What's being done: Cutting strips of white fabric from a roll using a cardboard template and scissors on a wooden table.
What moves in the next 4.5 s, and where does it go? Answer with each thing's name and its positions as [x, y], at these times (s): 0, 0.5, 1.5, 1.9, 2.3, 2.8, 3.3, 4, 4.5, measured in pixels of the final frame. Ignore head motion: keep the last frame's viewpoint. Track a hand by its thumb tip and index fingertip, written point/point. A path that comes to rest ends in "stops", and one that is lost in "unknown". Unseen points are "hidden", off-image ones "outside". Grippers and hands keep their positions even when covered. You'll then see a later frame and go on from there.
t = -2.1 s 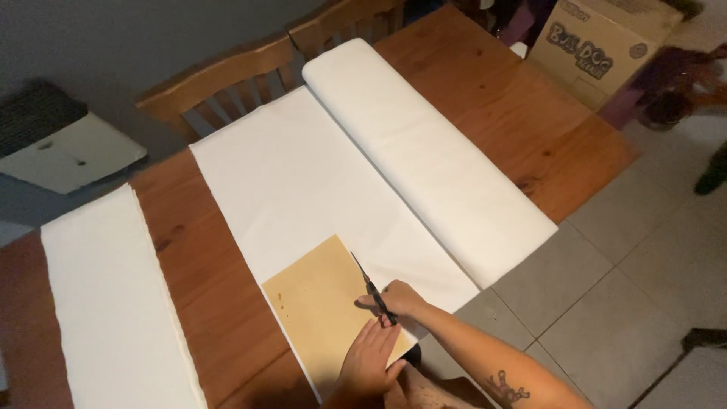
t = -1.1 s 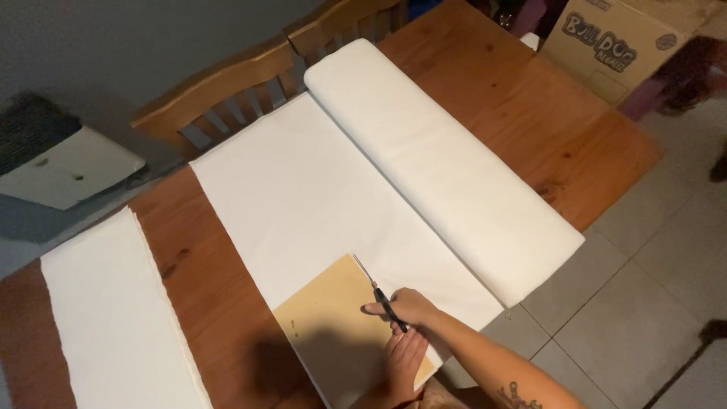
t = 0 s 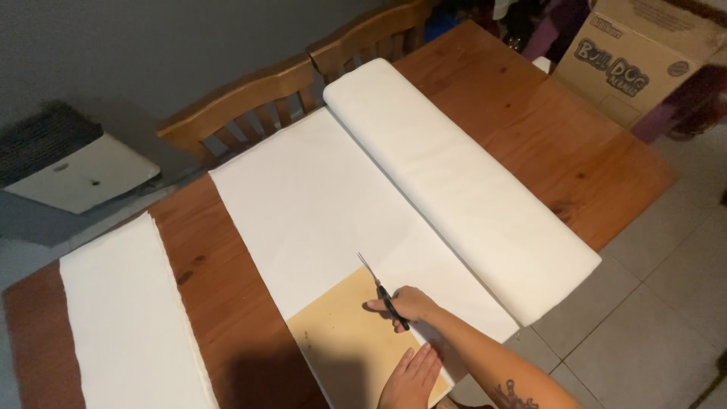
black-handled scissors: [382, 291] [376, 284] [369, 275] [370, 274] [366, 270] [364, 265] [358, 258] [355, 254] [355, 253]
left hand: [437, 389]/[441, 356] [436, 387]/[441, 357] [437, 386]/[442, 365] [440, 392]/[441, 356] [416, 347]/[413, 316] [414, 348]/[413, 316] [416, 349]/[413, 315] [401, 339]/[409, 324] [333, 304]/[329, 301]
right hand: [365, 305]/[390, 318] [360, 300]/[386, 311] [352, 287]/[376, 300] [353, 286]/[377, 295] [348, 282]/[375, 291] [349, 278]/[373, 286] [344, 271]/[367, 281] [340, 266]/[361, 277] [341, 267]/[365, 275]

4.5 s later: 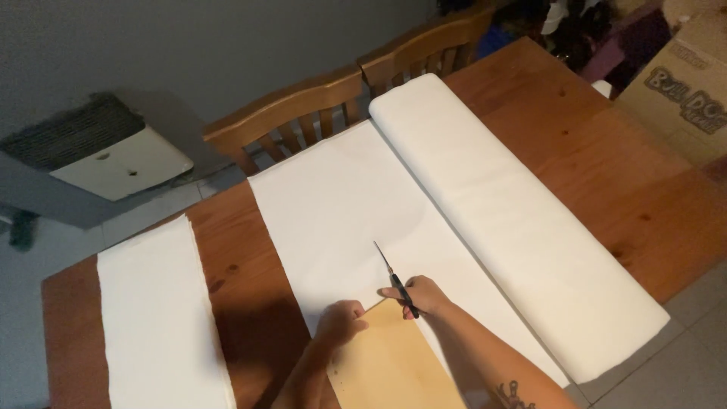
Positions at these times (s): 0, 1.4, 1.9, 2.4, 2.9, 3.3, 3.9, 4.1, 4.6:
black-handled scissors: [395, 279] [391, 278] [387, 279] [386, 269] [383, 259] [383, 259] [377, 248] [375, 247] [372, 239]
tan cardboard template: [392, 366] [337, 268] [330, 266] stops
left hand: [364, 326]/[359, 322] [313, 211]/[306, 198] [427, 362]/[420, 325] [437, 355]/[427, 317] [437, 356]/[428, 317] [438, 356]/[430, 316] [438, 355]/[430, 316] [438, 353]/[431, 314] [439, 356]/[429, 320]
right hand: [379, 292]/[405, 304] [377, 291]/[395, 297] [371, 291]/[395, 301] [367, 280]/[395, 293] [364, 272]/[392, 283] [368, 272]/[391, 284] [359, 259]/[384, 272] [360, 258]/[380, 271] [355, 249]/[378, 263]

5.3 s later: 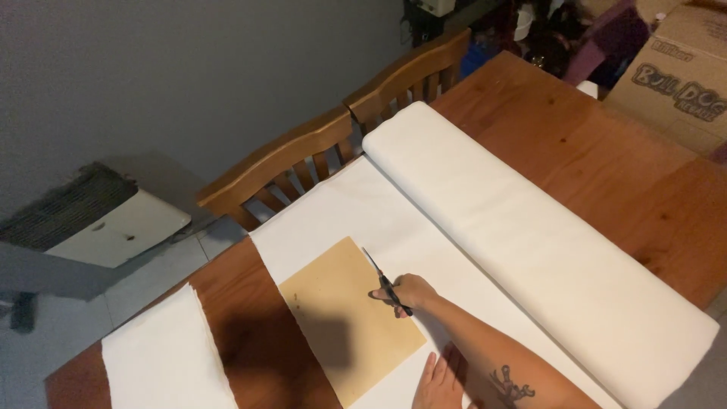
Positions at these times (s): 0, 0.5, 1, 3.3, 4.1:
black-handled scissors: [385, 281] [380, 276] [375, 269] [360, 252] [356, 243]
left hand: [480, 405]/[458, 373] [475, 404]/[458, 375] [462, 385]/[461, 366] [432, 363]/[436, 361] [298, 249]/[283, 237]
right hand: [371, 295]/[397, 304] [367, 289]/[394, 294] [363, 283]/[388, 288] [345, 264]/[363, 269] [341, 256]/[358, 264]

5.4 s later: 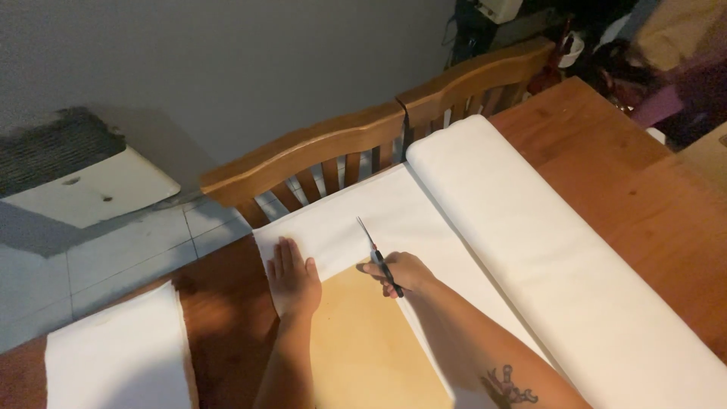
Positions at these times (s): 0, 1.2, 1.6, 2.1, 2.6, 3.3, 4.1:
black-handled scissors: [378, 257] [368, 239] [366, 235] [363, 225] [358, 217] [354, 210] [402, 359]
right hand: [361, 270]/[378, 282] [348, 250]/[366, 259] [346, 248]/[366, 255] [342, 237]/[362, 245] [337, 224]/[357, 233] [331, 212]/[353, 224] [394, 393]/[399, 374]

